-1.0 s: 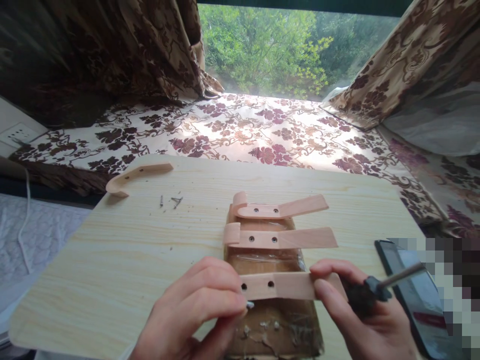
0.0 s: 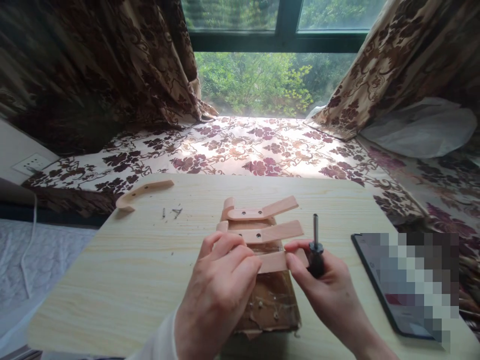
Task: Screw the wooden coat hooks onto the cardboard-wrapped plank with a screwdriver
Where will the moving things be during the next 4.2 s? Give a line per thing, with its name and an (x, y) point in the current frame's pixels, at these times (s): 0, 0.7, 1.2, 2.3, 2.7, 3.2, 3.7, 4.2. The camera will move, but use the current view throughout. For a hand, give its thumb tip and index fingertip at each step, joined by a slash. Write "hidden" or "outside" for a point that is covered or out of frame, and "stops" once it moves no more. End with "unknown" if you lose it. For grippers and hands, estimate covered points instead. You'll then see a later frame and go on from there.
black-handled screwdriver: (316, 249) (315, 248) (314, 249) (343, 265) (324, 291) (306, 282) (301, 283) (298, 284)
left hand: (258, 261)/(265, 273) (263, 255)/(261, 275) (270, 257)/(270, 266) (266, 261)/(262, 277) stops
right hand: (290, 255)/(287, 255) (292, 253)/(288, 255) (290, 257)/(287, 255) (346, 279)/(328, 253) (337, 316)/(317, 292) (313, 301)/(279, 277) (307, 301)/(289, 306) (314, 300)/(285, 313)

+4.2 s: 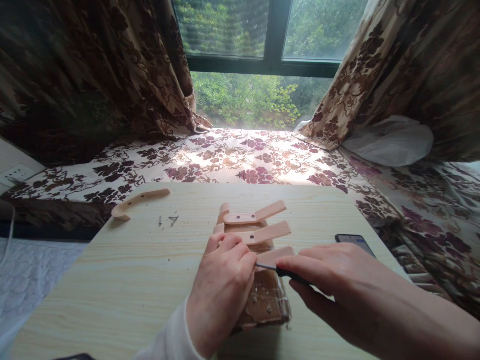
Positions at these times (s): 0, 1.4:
left hand: (258, 260)/(254, 276) (247, 267)/(252, 270)

